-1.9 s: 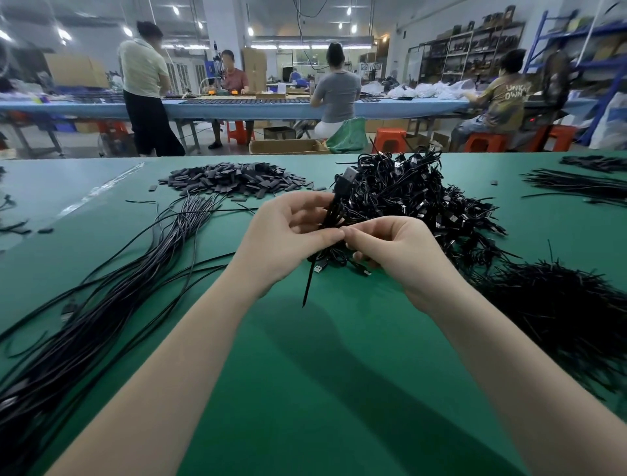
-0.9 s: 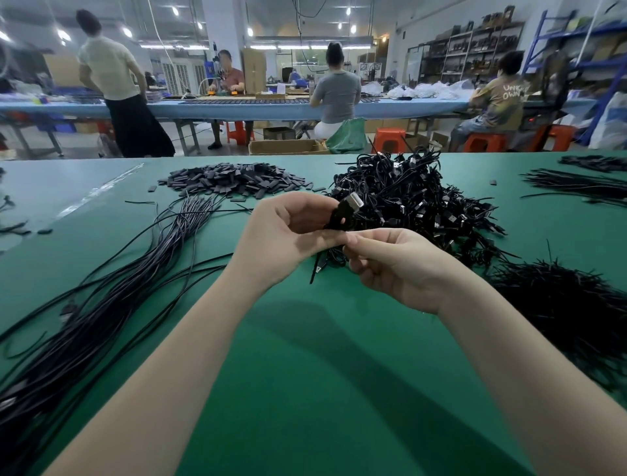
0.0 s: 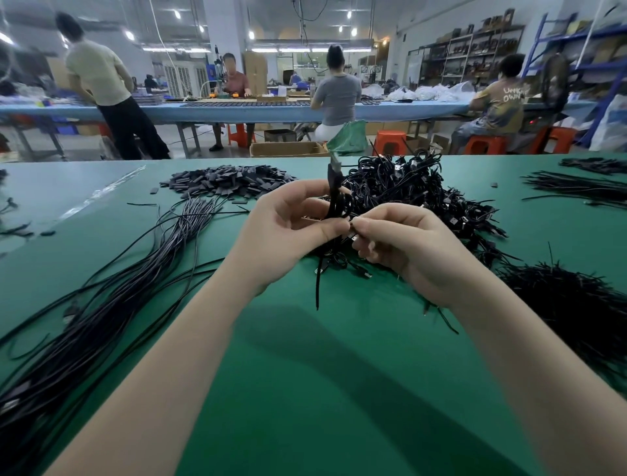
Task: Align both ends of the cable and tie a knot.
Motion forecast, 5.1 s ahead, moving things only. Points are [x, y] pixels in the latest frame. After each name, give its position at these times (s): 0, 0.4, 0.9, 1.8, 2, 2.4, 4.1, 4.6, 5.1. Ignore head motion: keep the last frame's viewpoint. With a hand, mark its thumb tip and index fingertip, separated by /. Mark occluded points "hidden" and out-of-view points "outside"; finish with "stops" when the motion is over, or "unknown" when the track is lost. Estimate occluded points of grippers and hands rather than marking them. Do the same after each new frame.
black USB cable: [335, 211] [330, 219] [334, 217] [330, 245] [337, 234] [335, 207] [348, 193] hidden hidden
left hand: [348, 227]/[346, 191] [344, 239]/[353, 206] [344, 237]/[344, 204] [343, 226]/[328, 219] [326, 229]/[343, 209] [345, 219]/[341, 230] [296, 203]/[307, 208] unknown
right hand: [354, 229]/[351, 234] [349, 234]/[349, 237] [348, 233]/[338, 240] [358, 234]/[348, 226] [354, 225]/[351, 226] [353, 220]/[345, 220] [372, 179]/[375, 181] [350, 294]/[346, 291] [349, 300]/[341, 297]

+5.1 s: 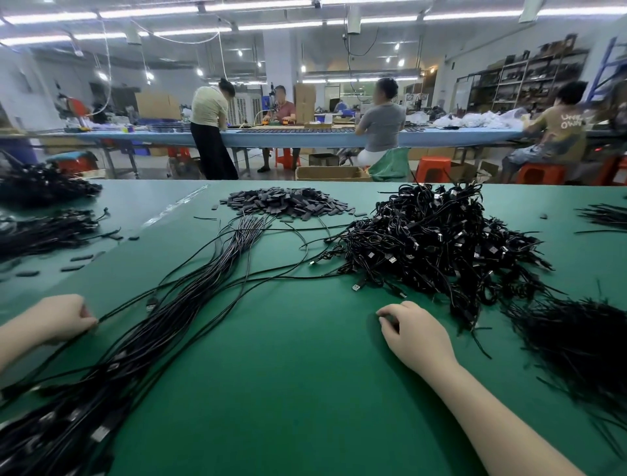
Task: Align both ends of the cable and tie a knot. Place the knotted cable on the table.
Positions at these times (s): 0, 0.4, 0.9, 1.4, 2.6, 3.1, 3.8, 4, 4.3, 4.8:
black USB cable: [106, 316] [130, 195] [394, 227] [406, 211] [347, 255] [327, 267] [365, 237] [367, 246] [375, 243] [382, 263]
left hand: [91, 317]/[77, 330] [112, 194]/[113, 197] [376, 241]/[374, 239] [292, 186]/[291, 191] [356, 225]/[368, 261] [359, 238]/[360, 280] [361, 195]/[367, 210] [364, 209]/[372, 231] [378, 210]/[383, 225] [374, 249]/[362, 251]
right hand: [383, 315]/[376, 312] [384, 309]/[376, 300] [409, 220]/[406, 231] [440, 214]/[432, 229] [386, 221]/[381, 246] [395, 226]/[406, 257] [375, 229]/[359, 239] [376, 242]/[363, 248] [348, 249]/[362, 255] [383, 270]/[392, 290]

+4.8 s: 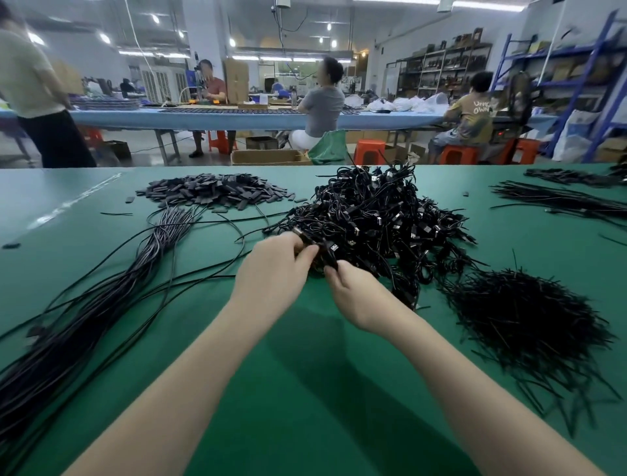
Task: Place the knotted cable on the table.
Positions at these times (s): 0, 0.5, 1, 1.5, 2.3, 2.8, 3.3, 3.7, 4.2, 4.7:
black USB cable: [322, 255] [345, 341] [303, 213] [299, 212] [337, 242] [336, 200] [310, 206] [321, 218] [321, 226] [322, 223]
black twist tie: hidden hidden hidden hidden [336, 235] [347, 210] [315, 216] [318, 230] [322, 234] [326, 229]
left hand: [313, 241]/[301, 243] [328, 328]/[314, 337] [307, 230]/[307, 240] [308, 209]/[300, 233] [349, 250]/[321, 265] [341, 212]/[335, 240] [303, 201]/[310, 213] [318, 213]/[324, 226] [323, 215]/[332, 235] [323, 210]/[337, 225]
right hand: [324, 263]/[335, 284] [340, 342]/[361, 349] [491, 286]/[536, 291] [529, 283]/[536, 282] [341, 228]/[336, 228] [344, 210]/[359, 199] [320, 203]/[319, 213] [321, 234]/[319, 242] [324, 232]/[325, 236] [327, 231]/[326, 232]

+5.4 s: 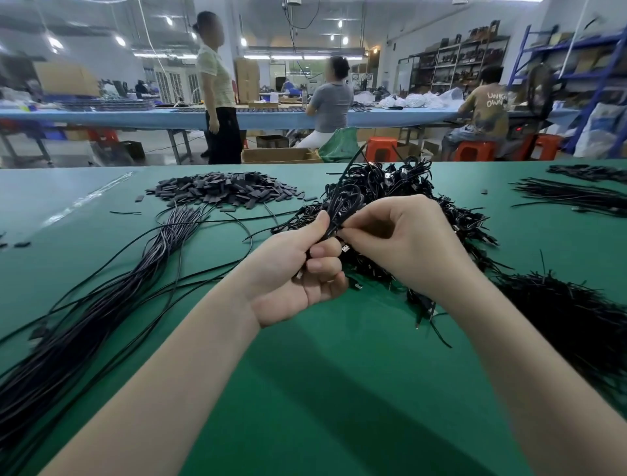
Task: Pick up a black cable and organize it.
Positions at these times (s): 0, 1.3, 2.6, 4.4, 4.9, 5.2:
black USB cable: [333, 222] [332, 205] [330, 206] hidden hidden hidden
black twist tie: [337, 231] [340, 213] [342, 204] hidden hidden hidden
left hand: [331, 212]/[337, 232] [335, 220]/[340, 176] [321, 191]/[336, 181] [202, 252]/[208, 251] unknown
right hand: [340, 231]/[338, 231] [351, 218]/[348, 215] [360, 201]/[358, 200] [409, 175]/[401, 171] [333, 307]/[326, 301] [334, 308]/[324, 299]

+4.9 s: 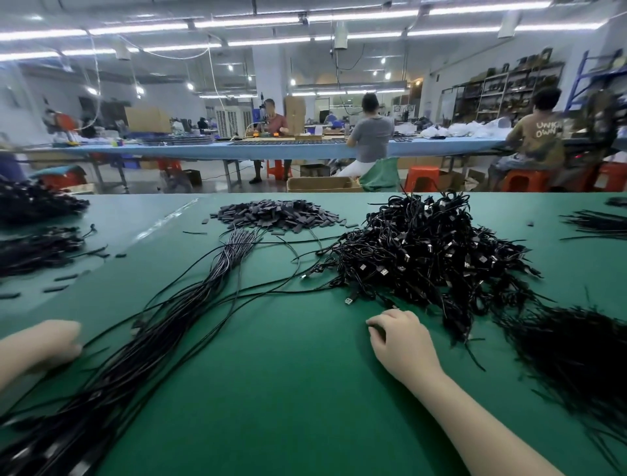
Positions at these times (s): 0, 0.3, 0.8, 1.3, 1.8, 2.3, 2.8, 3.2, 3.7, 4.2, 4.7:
black USB cable: hidden hidden [363, 231] [378, 239] [363, 253] [322, 281] [316, 276] [328, 231] [358, 259] [365, 245] [405, 291]
right hand: [372, 322]/[365, 317] [372, 323]/[363, 315] [366, 228]/[364, 237] [385, 234]/[378, 251] [388, 226]/[395, 262] [368, 251]/[374, 277] [371, 261]/[381, 284] [346, 271]/[332, 282] [366, 235]/[347, 256] [357, 251]/[350, 258] [394, 291]/[404, 307]

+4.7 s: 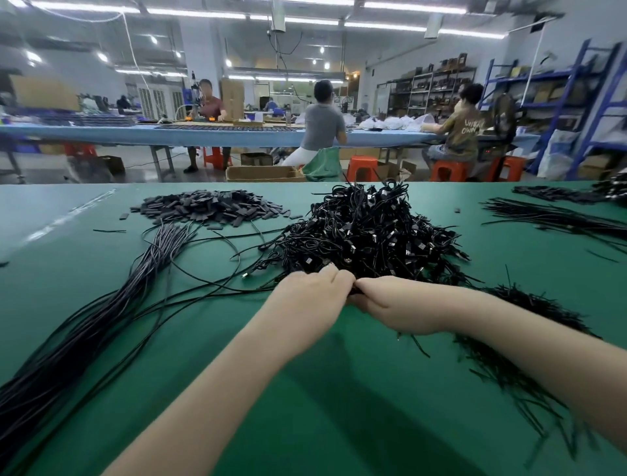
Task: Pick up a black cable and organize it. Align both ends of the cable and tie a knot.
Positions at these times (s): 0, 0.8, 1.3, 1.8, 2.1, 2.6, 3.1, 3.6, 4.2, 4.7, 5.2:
black USB cable: [354, 288] [271, 211] [320, 226] [352, 268] [388, 275] [293, 214] [309, 218] [307, 223] [310, 236] [316, 234] [307, 261]
black twist tie: hidden hidden [424, 238] [349, 252] [376, 264] [300, 225] [314, 231] [306, 239] hidden hidden hidden
left hand: [346, 296]/[345, 284] [274, 213]/[263, 241] [325, 234]/[318, 258] [363, 273]/[331, 287] [397, 285]/[369, 300] [299, 217]/[301, 227] [308, 222]/[326, 230] [296, 217]/[301, 242] [305, 219]/[320, 234] [310, 223]/[325, 220] [307, 239]/[300, 274]
right hand: [343, 289]/[354, 304] [504, 305]/[513, 307] [427, 235]/[428, 237] [350, 246]/[351, 245] [349, 237]/[358, 250] [300, 221]/[293, 234] [311, 229]/[306, 241] [307, 235]/[299, 252] [310, 228]/[304, 238] [315, 234]/[308, 248] [330, 253]/[324, 256]

